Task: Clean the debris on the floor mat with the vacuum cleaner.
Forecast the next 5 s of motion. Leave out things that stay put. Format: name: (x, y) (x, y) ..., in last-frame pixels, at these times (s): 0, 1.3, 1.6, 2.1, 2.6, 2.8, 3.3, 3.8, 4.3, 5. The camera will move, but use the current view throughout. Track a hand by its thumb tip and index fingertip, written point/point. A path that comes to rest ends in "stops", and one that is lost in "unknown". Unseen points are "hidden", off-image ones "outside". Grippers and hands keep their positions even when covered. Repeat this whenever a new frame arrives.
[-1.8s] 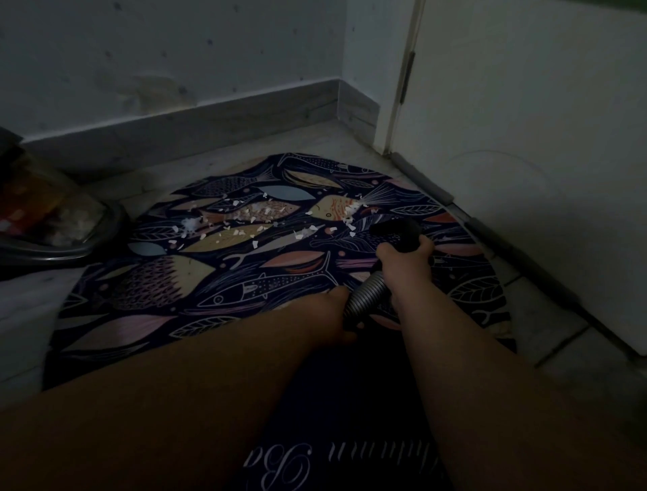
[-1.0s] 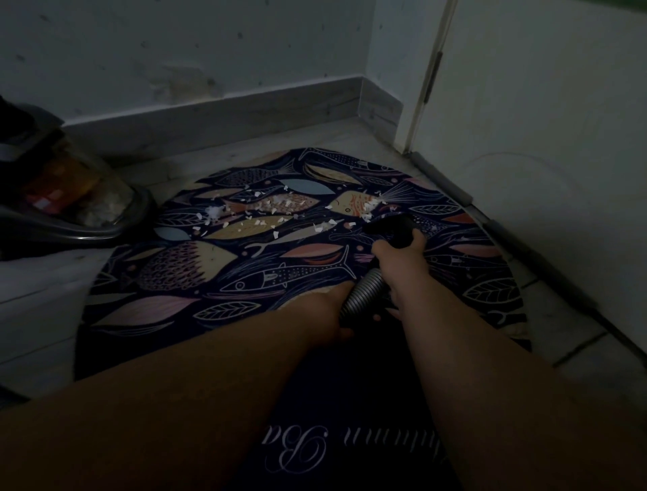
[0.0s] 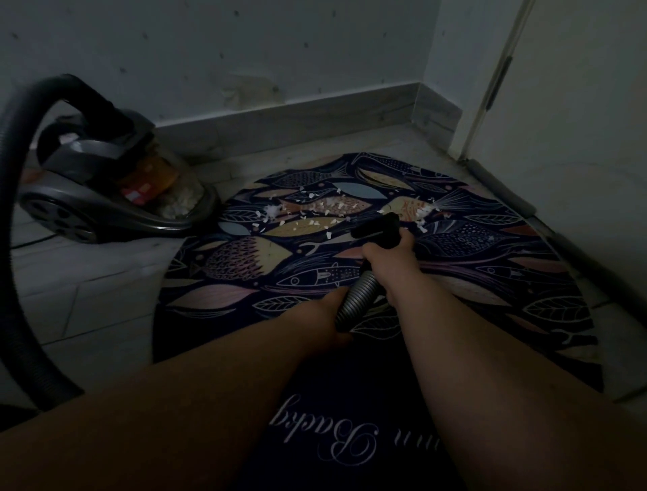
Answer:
vacuum hose with black nozzle: (382, 232) (322, 223) (309, 222) (368, 219) (340, 208) (319, 204) (269, 212) (271, 214) (281, 219) (373, 222)
left hand: (352, 336)/(347, 277) (296, 325)/(290, 272) (283, 327)/(280, 274) (334, 315)/(333, 264) (314, 296)/(309, 249) (297, 294)/(291, 248) (254, 311)/(247, 259) (257, 316)/(250, 264) (266, 321)/(259, 269) (346, 325)/(342, 269)
right hand: (367, 247)/(400, 227) (310, 241)/(344, 220) (297, 241)/(331, 220) (354, 235)/(389, 218) (324, 221)/(359, 205) (304, 219)/(337, 201) (258, 230)/(290, 208) (259, 232)/(293, 209) (268, 238)/(302, 215) (358, 237)/(390, 219)

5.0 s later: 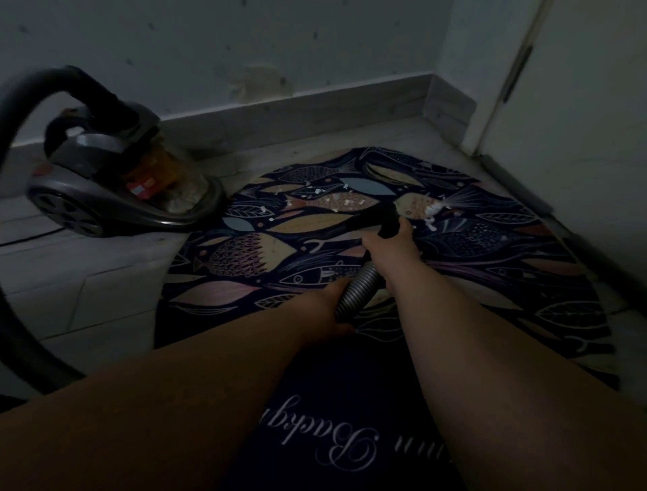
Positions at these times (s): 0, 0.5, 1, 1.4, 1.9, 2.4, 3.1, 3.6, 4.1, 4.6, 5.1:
vacuum hose with black nozzle: (384, 221) (477, 225) (504, 230) (499, 219) (497, 214) (513, 209) (496, 192) (449, 176) (513, 195) (458, 201) (408, 209)
left hand: (353, 328)/(351, 269) (440, 311)/(429, 278) (456, 311)/(439, 289) (449, 299)/(434, 271) (454, 289)/(452, 238) (467, 284)/(468, 235) (462, 257)/(456, 215) (425, 247)/(422, 205) (477, 260)/(470, 219) (431, 280)/(428, 232) (381, 296)/(375, 243)
right hand: (369, 236)/(402, 218) (456, 236)/(494, 226) (480, 243)/(521, 236) (472, 229)/(512, 222) (474, 226)/(516, 221) (489, 220)/(529, 213) (477, 203)/(514, 197) (430, 186)/(460, 179) (490, 207)/(533, 200) (434, 212)/(466, 201) (387, 225)/(421, 212)

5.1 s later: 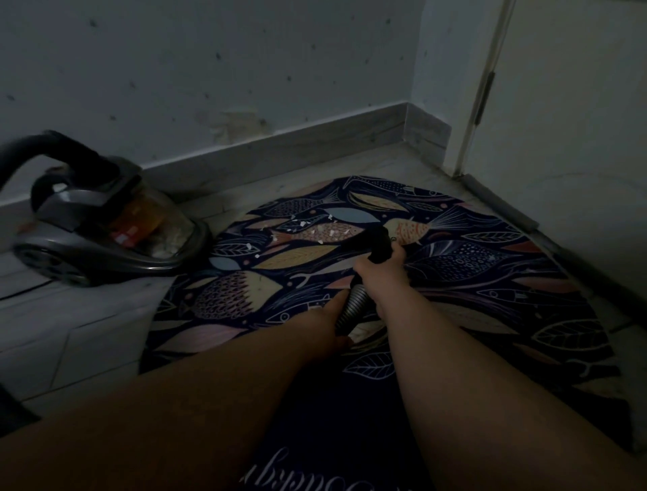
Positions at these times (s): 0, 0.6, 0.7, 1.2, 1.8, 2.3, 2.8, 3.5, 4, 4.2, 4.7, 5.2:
vacuum hose with black nozzle: (375, 244) (327, 240) (328, 238) (353, 231) (328, 226) (340, 218) (328, 208) (298, 220) (270, 236) (257, 243) (235, 254) (245, 217)
left hand: (353, 339)/(345, 281) (311, 330)/(302, 280) (312, 327)/(305, 276) (335, 317)/(327, 267) (313, 312)/(303, 265) (324, 298)/(315, 254) (319, 285)/(306, 244) (294, 298)/(280, 257) (266, 327)/(253, 279) (252, 338)/(238, 289) (218, 371)/(211, 305) (187, 394)/(199, 284)
right hand: (357, 261)/(392, 243) (317, 258)/(346, 239) (318, 255)/(349, 237) (338, 247)/(371, 227) (318, 244)/(347, 225) (328, 236)/(359, 216) (318, 225)/(345, 206) (290, 237)/(318, 216) (266, 256)/(293, 232) (251, 265)/(282, 239) (219, 278)/(261, 248) (217, 244)/(289, 209)

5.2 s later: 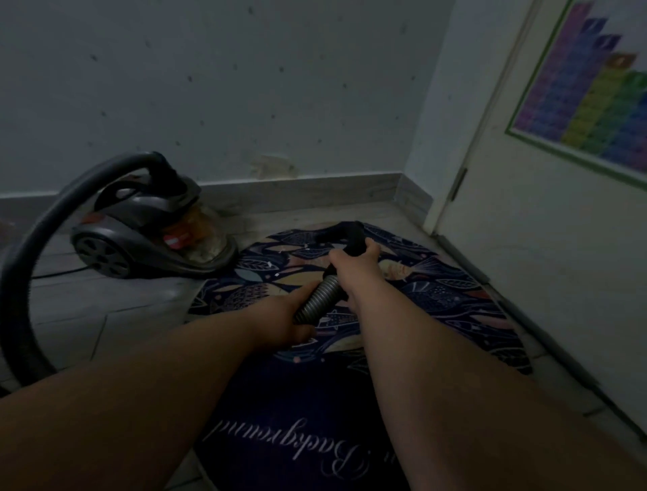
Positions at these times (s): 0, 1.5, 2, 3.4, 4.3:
vacuum hose with black nozzle: (350, 239) (292, 259) (278, 259) (289, 251) (292, 236)
left hand: (315, 329)/(319, 272) (262, 305)/(271, 282) (253, 311)/(262, 284) (271, 299)/(271, 271) (275, 278)/(276, 252)
right hand: (328, 252)/(362, 239) (279, 270)/(311, 262) (267, 271)/(295, 261) (281, 262)/(308, 251) (286, 247)/(311, 240)

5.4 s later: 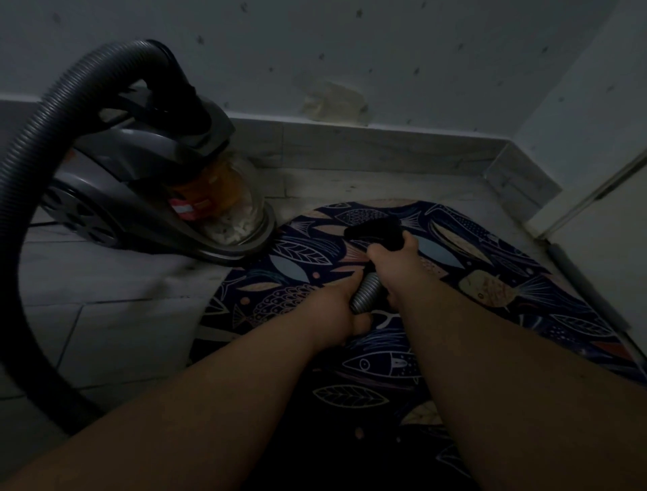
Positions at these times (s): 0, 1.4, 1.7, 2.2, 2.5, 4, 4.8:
vacuum hose with black nozzle: (384, 234) (404, 222) (464, 235) (580, 284) outside (411, 308) (349, 332)
left hand: (371, 315)/(359, 259) (384, 291)/(378, 247) (438, 295)/(437, 258) (535, 346)/(530, 297) (591, 393)/(578, 353) (378, 440)/(356, 349) outside/(301, 407)
right hand: (370, 248)/(405, 234) (386, 235)/(418, 224) (446, 246)/(479, 241) (551, 290)/(590, 292) (615, 330)/outside (384, 327)/(420, 299) (317, 363)/(361, 315)

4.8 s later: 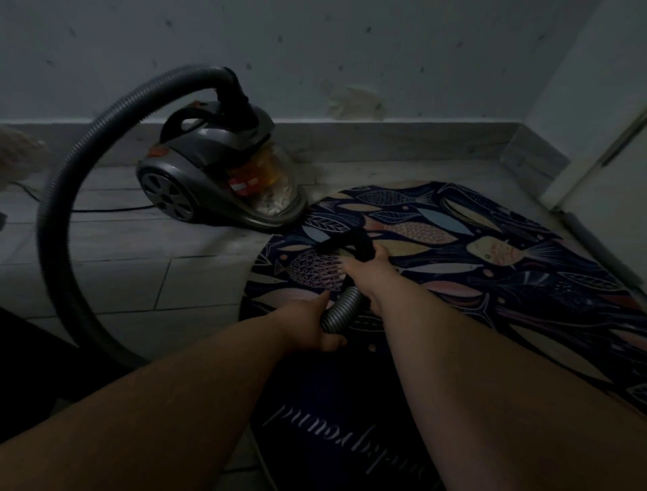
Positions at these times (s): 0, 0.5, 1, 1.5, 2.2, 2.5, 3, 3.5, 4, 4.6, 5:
vacuum hose with black nozzle: (356, 244) (471, 262) (625, 318) outside outside outside outside outside outside (593, 254) (602, 284)
left hand: (347, 345)/(324, 296) (449, 350)/(433, 296) (584, 398)/(571, 337) outside outside outside outside outside (645, 349)/(635, 314) (561, 322)/(558, 286) (562, 359)/(562, 319)
right hand: (334, 264)/(369, 244) (446, 272)/(482, 262) (601, 330)/outside outside outside outside outside outside outside (563, 258)/(591, 259) (576, 293)/(608, 291)

